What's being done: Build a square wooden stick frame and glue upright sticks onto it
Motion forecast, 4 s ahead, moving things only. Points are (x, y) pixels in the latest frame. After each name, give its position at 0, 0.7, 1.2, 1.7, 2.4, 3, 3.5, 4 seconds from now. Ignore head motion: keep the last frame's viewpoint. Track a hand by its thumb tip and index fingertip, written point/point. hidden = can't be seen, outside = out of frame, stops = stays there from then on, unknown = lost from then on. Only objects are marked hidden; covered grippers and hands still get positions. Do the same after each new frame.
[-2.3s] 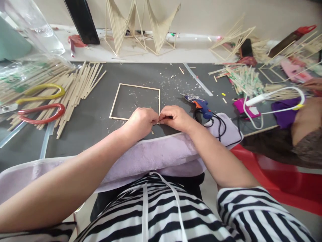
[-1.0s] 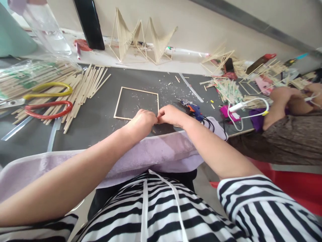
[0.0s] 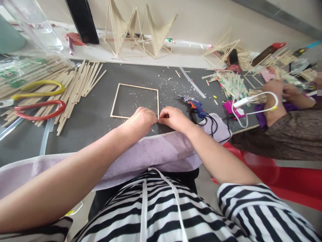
left hand: (147, 123)/(151, 127) (146, 124)/(151, 128) (146, 124)/(152, 128) (146, 124)/(152, 128) (147, 124)/(152, 128) (113, 84)/(116, 81) (117, 86)/(120, 85) (117, 87)/(120, 85)

